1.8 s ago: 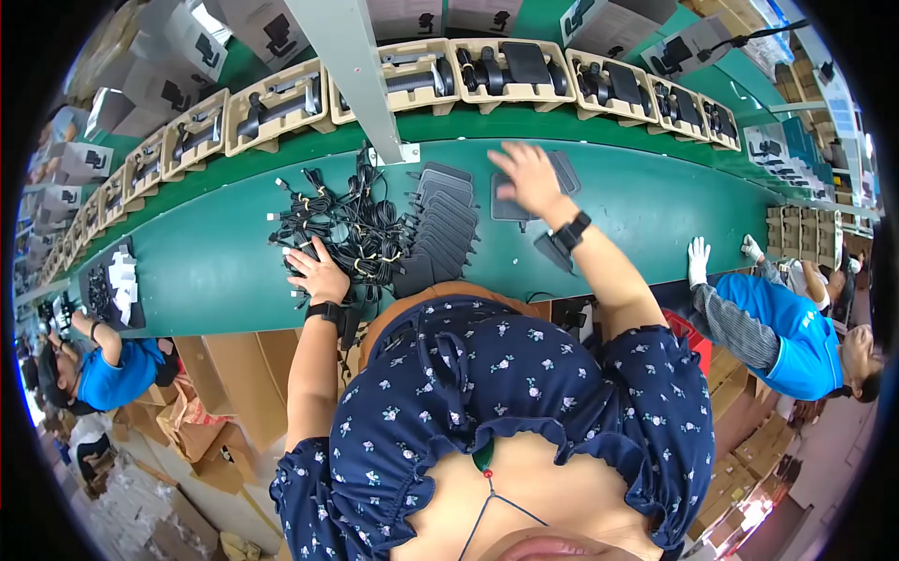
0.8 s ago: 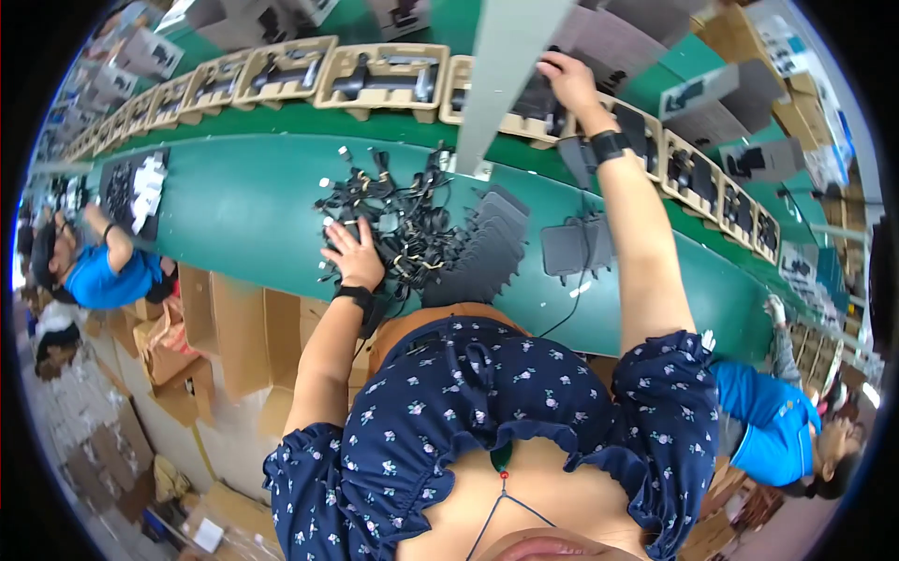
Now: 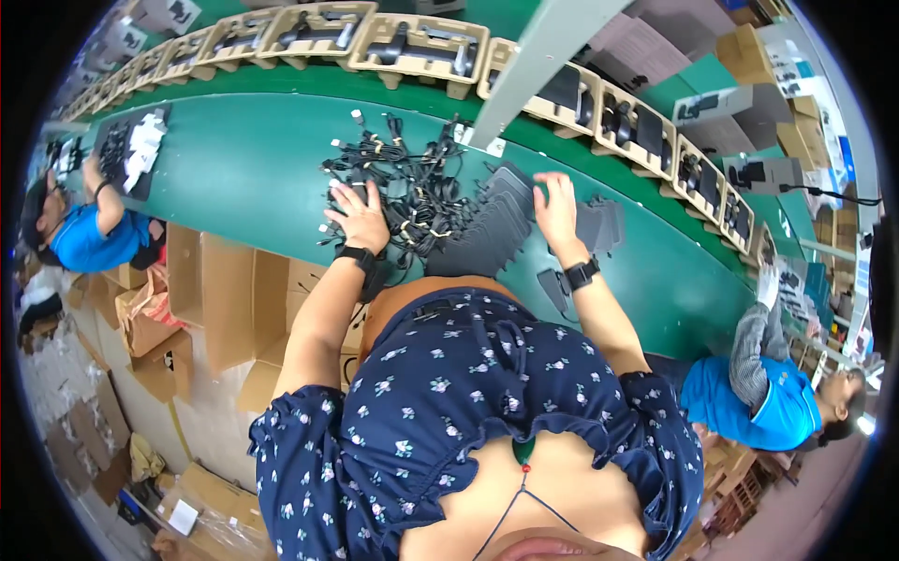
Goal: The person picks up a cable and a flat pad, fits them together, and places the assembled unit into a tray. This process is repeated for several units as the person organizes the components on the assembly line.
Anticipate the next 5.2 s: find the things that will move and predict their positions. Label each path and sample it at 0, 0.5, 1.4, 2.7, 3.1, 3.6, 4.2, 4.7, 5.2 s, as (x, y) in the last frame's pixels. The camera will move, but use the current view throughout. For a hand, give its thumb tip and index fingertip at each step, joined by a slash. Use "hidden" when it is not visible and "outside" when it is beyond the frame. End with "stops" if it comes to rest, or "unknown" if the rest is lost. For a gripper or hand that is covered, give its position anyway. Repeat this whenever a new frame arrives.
coiled black cable: hidden (351, 156) (311, 293) (587, 120) (555, 67) (540, 76) (527, 72) (520, 92) (520, 92)
left hand: (375, 221)/(367, 181) (403, 151)/(402, 146) (438, 198)/(369, 140) (339, 229)/(318, 198) (337, 226)/(314, 201) (343, 220)/(323, 204) (337, 219)/(318, 204) (314, 209)/(311, 191) (324, 217)/(311, 191)
right hand: (541, 189)/(542, 179) (513, 210)/(509, 206) (453, 167)/(446, 174) (551, 132)/(559, 121) (538, 68)/(544, 69) (514, 74)/(521, 69) (522, 89)/(535, 86) (527, 150)/(547, 138) (514, 224)/(544, 204)

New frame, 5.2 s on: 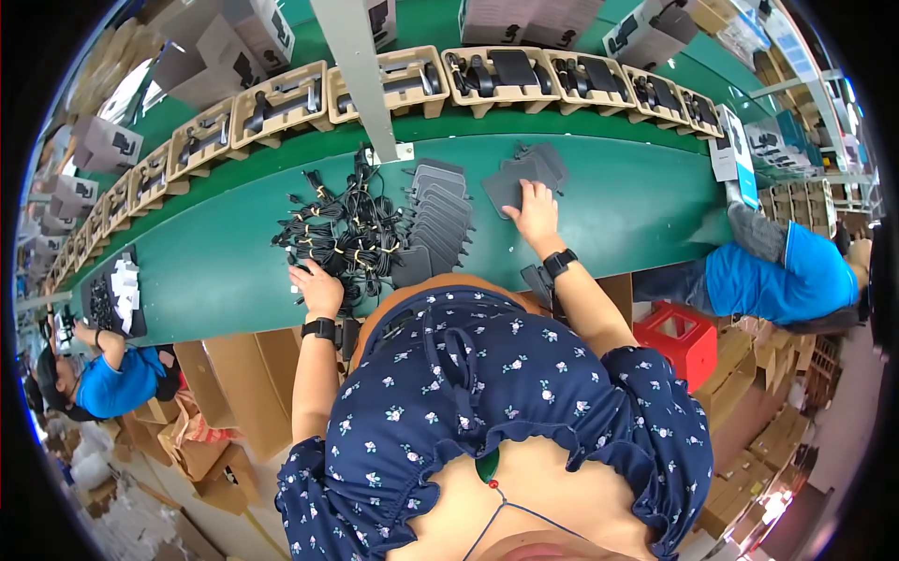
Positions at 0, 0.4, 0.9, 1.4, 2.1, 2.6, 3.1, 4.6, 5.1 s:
flat dark gray pad: (508, 188) (494, 199) (428, 65) (436, 75) (411, 65) stops
coiled black cable: hidden hidden hidden hidden (346, 187) (366, 194) (413, 169) (430, 75) hidden
left hand: (328, 280)/(305, 262) (326, 282)/(303, 263) (329, 290)/(305, 271) (304, 249)/(293, 232) (344, 213)/(334, 201) (343, 218)/(283, 199) (401, 252)/(407, 259) unknown
right hand: (507, 210)/(526, 179) (497, 201)/(519, 183) (436, 63)/(438, 56) (432, 68)/(442, 47) (382, 179)/(367, 157) (376, 212)/(373, 208) (410, 154)/(406, 171) (419, 75)/(428, 78) (414, 74)/(416, 67)

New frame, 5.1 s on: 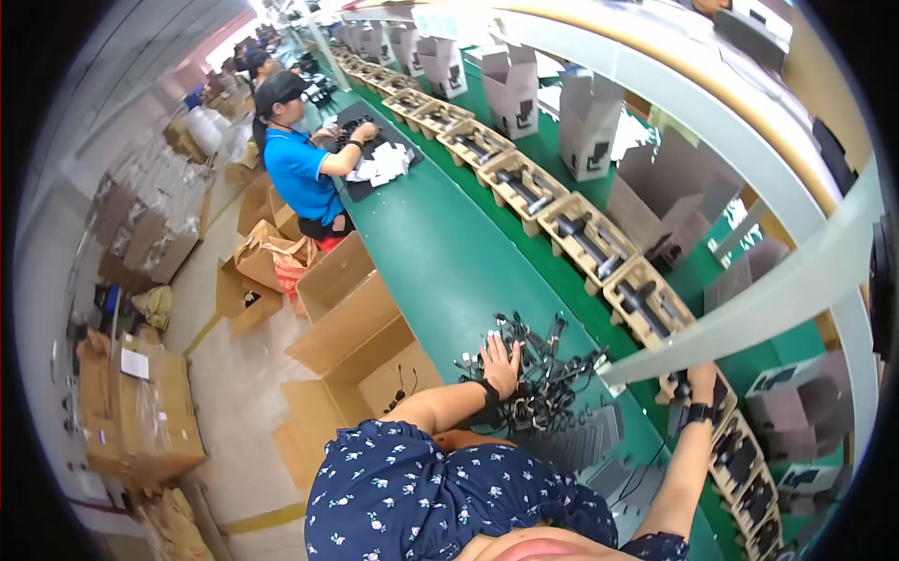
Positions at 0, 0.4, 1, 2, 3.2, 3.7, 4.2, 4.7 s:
flat dark gray pad: hidden hidden hidden hidden (629, 458) (587, 381) (684, 344) (673, 319)
left hand: (513, 372)/(514, 343) (510, 367)/(512, 340) (510, 365)/(508, 335) (497, 349)/(508, 324) (486, 343)/(497, 317) (555, 389)/(569, 387) (515, 353)/(519, 350) (501, 325)/(507, 325)
right hand: (690, 353)/(695, 346) (681, 340)/(697, 339) (692, 349)/(701, 346) (687, 394)/(700, 393) (641, 454)/(656, 452) (602, 389)/(614, 379) (686, 351)/(694, 352) (672, 337)/(695, 330)

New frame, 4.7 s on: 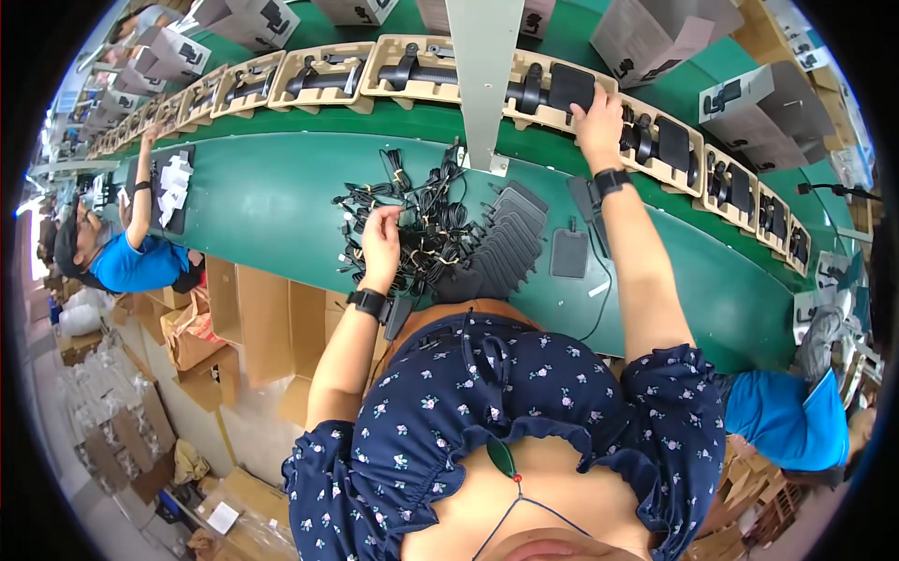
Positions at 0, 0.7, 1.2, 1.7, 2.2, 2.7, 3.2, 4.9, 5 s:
flat dark gray pad: (605, 228) (605, 228) (605, 228) (605, 228) (605, 228) (605, 228) hidden (552, 232) (554, 233)
coiled black cable: (398, 174) (378, 173) (444, 229) (474, 249) (446, 244) (536, 80) hidden (550, 85) (550, 85)
left hand: (392, 215)/(398, 211) (393, 170)/(376, 161) (415, 247)/(415, 223) (462, 263)/(479, 257) (423, 236)/(430, 232) (354, 238)/(332, 207) (363, 232)/(343, 210) (345, 220)/(328, 200) (343, 218)/(328, 199)
right hand: (578, 106)/(599, 87) (543, 259)/(537, 251) (441, 229)/(436, 211) (466, 264)/(471, 241) (465, 257)/(465, 222) (544, 74)/(550, 76) (573, 91)/(559, 80) (546, 217)/(581, 204) (547, 218)/(579, 206)

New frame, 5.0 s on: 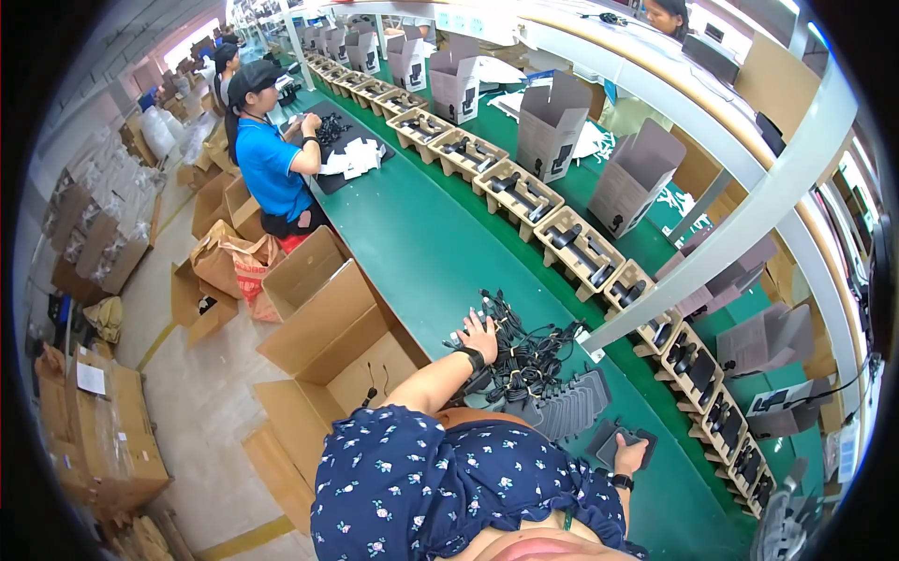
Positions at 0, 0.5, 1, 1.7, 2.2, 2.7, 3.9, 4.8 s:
flat dark gray pad: (622, 449) (586, 394) (587, 374) (668, 323) (663, 316) (670, 322) stops
coiled black cable: hidden hidden hidden hidden hidden (526, 317) (558, 297) (594, 336)
left hand: (490, 342)/(488, 318) (580, 408)/(582, 406) (574, 386)/(580, 396) (559, 361)/(562, 376) (518, 328)/(516, 322) (516, 338)/(507, 320) (566, 323)/(567, 317) (567, 366)/(561, 373)
right hand: (621, 436)/(644, 438) (609, 386)/(613, 380) (604, 386)/(596, 373) (662, 340)/(667, 340) (657, 335)/(676, 335) (571, 425)/(574, 416) (553, 305)/(563, 300) (603, 332)/(588, 336)

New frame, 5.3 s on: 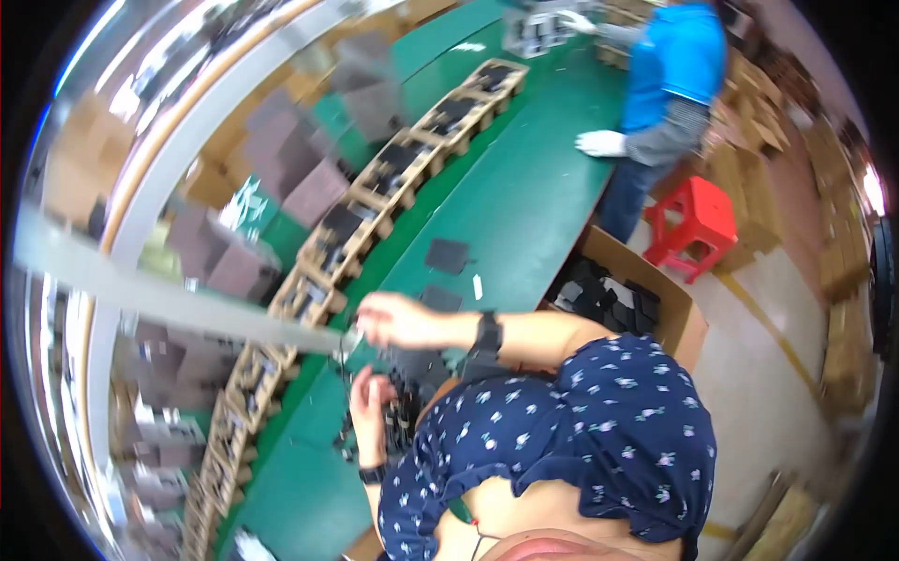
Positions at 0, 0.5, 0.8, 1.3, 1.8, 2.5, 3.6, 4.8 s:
flat dark gray pad: (447, 255) (447, 255) (447, 255) (447, 255) hidden hidden (429, 284) (310, 282)
coiled black cable: (354, 337) (358, 351) (383, 367) (356, 360) (302, 257) hidden (313, 267) (313, 267)
left hand: (376, 383)/(373, 369) (378, 351)/(354, 330) (390, 353)/(407, 343) (366, 394)/(359, 388) (376, 453)/(348, 448) (375, 460)/(346, 455) (368, 455)/(342, 450) (368, 451)/(342, 447)
right hand: (362, 325)/(358, 322) (379, 337)/(371, 341) (381, 359)/(365, 330) (377, 357)/(364, 340) (312, 239)/(319, 231) (318, 251)/(320, 243) (439, 288)/(444, 261) (361, 376)/(358, 376)

